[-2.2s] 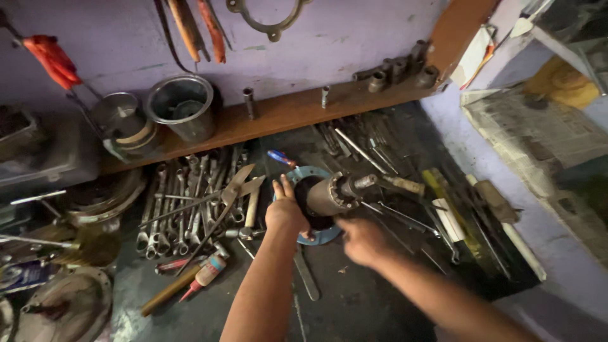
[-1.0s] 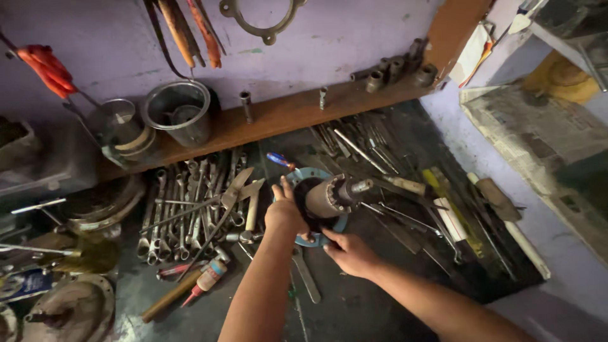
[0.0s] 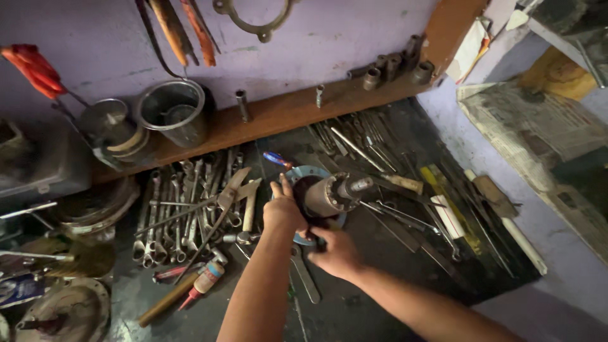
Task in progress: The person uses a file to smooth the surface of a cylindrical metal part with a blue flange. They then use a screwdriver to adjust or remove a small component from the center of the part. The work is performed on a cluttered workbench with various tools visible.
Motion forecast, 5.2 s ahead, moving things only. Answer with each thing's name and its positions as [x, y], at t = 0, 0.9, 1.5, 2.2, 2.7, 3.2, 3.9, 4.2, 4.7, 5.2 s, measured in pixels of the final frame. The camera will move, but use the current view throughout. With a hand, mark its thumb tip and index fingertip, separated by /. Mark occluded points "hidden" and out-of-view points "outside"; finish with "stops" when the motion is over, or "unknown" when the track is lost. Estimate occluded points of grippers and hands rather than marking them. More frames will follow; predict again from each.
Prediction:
dark piece of sandpaper: [318, 241] [322, 221] [319, 222] [319, 220] [317, 221] hidden hidden hidden hidden hidden
left hand: [303, 238]/[279, 173] [300, 236]/[283, 174] [296, 238]/[287, 184] [298, 234]/[280, 170] [296, 230]/[284, 172] [370, 208]/[364, 175] [365, 205]/[358, 175] stops
right hand: [313, 251]/[311, 229] [347, 225]/[334, 217] [334, 241]/[317, 227] [355, 227]/[330, 218] [342, 224]/[323, 215] [343, 226]/[329, 221] [325, 248]/[318, 223] [345, 240]/[326, 219] [337, 228]/[327, 222] [338, 231]/[331, 227]

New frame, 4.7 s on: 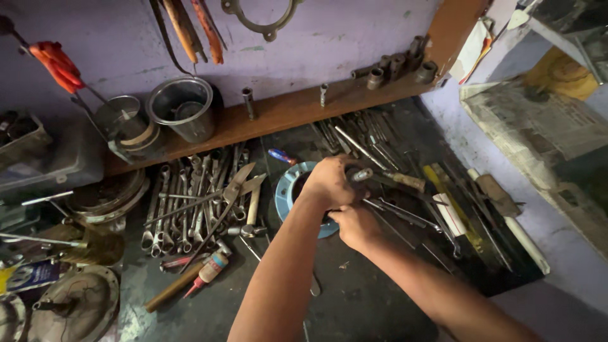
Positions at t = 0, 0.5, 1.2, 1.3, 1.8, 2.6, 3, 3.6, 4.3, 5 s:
dark piece of sandpaper: hidden hidden [346, 203] [327, 201] [296, 181] [299, 189] [304, 183] [310, 194] [314, 176] [335, 166]
left hand: [367, 195]/[364, 166] [366, 192]/[363, 167] [333, 202]/[331, 190] [324, 203]/[323, 196] [307, 177]/[301, 173] [307, 184]/[302, 177] [316, 189]/[317, 179] [328, 216]/[318, 167] [325, 183]/[315, 166] [338, 168]/[345, 160]
right hand: [339, 220]/[330, 214] [340, 222]/[333, 218] [340, 220]/[345, 212] [340, 204]/[348, 195] [357, 144]/[356, 162] [357, 145]/[358, 160] [360, 145]/[360, 161] stops

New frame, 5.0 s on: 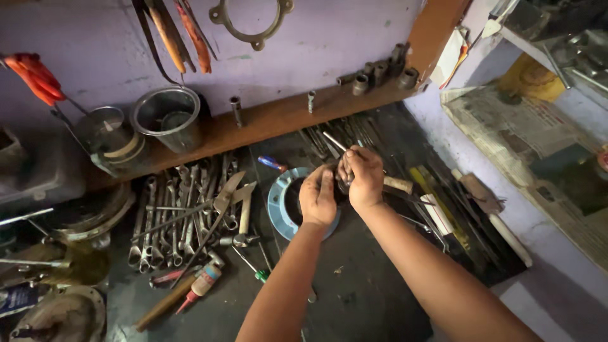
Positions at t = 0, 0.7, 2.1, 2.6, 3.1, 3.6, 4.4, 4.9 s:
dark piece of sandpaper: [325, 173] hidden [295, 187] [295, 191] [297, 198] [299, 205] [297, 193] [295, 201]
left hand: [328, 175]/[335, 167] [313, 170]/[318, 169] [290, 203]/[290, 203] [283, 206]/[284, 197] [287, 201]/[287, 201] [286, 217]/[288, 215] [286, 196]/[297, 180] [288, 204]/[290, 195]

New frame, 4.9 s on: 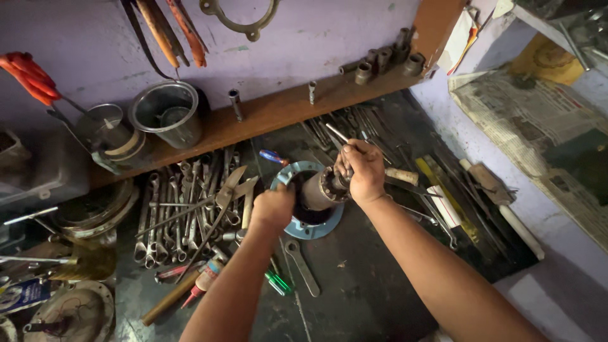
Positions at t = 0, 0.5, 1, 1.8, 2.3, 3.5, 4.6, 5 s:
dark piece of sandpaper: [294, 196] [302, 202] [304, 207] [309, 215] [329, 186] [328, 171] [330, 164] [329, 162]
left hand: [286, 199]/[288, 190] [301, 214]/[297, 208] [292, 200]/[293, 202] [325, 229]/[321, 226] [341, 199]/[334, 193] [334, 158]/[331, 168] [336, 159]/[334, 153] [334, 158]/[338, 152]
right hand: [347, 148]/[348, 159] [345, 146]/[349, 161] [345, 145]/[349, 161] [345, 145]/[347, 160] [361, 193]/[366, 180] [352, 215]/[341, 177] [351, 214]/[333, 177] [339, 220]/[326, 194]

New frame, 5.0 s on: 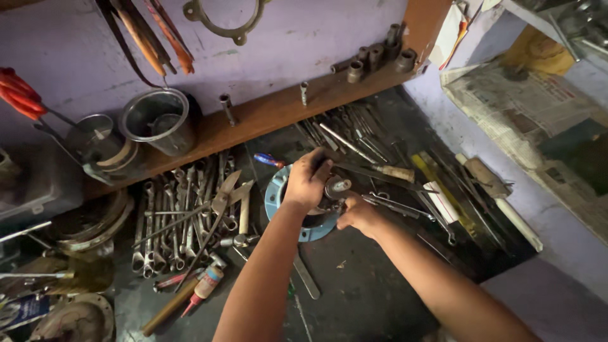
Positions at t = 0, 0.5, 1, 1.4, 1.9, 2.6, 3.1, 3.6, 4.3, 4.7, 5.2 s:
cylindrical metal rotor with blue flange: [313, 198] [311, 199] [313, 200] [309, 200] [296, 204] [278, 198] [279, 197] [278, 200] [275, 200] stops
dark piece of sandpaper: [325, 167] [322, 168] [325, 167] [328, 172] [303, 181] [269, 181] [273, 184] [273, 188] [279, 190] stops
left hand: [329, 163]/[333, 157] [327, 164]/[330, 158] [334, 167]/[331, 151] [324, 164]/[325, 153] [286, 171]/[289, 169] [262, 156]/[254, 151] [249, 174]/[246, 174] [259, 169]/[255, 173] [242, 174]/[238, 174] [259, 162]/[256, 159] [261, 152]/[238, 139]
right hand: [337, 225]/[323, 198] [341, 224]/[333, 175] [331, 220]/[325, 181] [342, 170]/[325, 170] [327, 188]/[303, 179] [262, 238]/[275, 182] [269, 246]/[283, 182] [271, 235]/[279, 181] [278, 216]/[271, 178] [267, 224]/[265, 176] [276, 235]/[284, 181]

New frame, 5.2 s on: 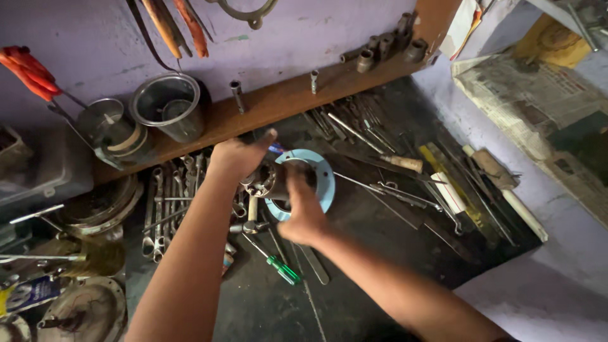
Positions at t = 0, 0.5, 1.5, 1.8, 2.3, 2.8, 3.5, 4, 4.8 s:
dark piece of sandpaper: [290, 171] [290, 167] [283, 175] [280, 175] [285, 179] [288, 171] [294, 171] [280, 166] [305, 168]
left hand: [274, 134]/[250, 122] [278, 145]/[263, 140] [251, 203]/[250, 176] [274, 184]/[251, 172] [263, 162]/[248, 151] [272, 152]/[261, 152] [265, 170]/[264, 160] [273, 158]/[249, 162] [259, 138]/[262, 139]
right hand: [286, 219]/[295, 165] [282, 217]/[295, 166] [288, 204]/[282, 161] [280, 196]/[270, 161] [291, 201]/[282, 158] [286, 172]/[283, 165] [295, 174]/[287, 162] [294, 170]/[284, 162] [306, 178]/[304, 164]

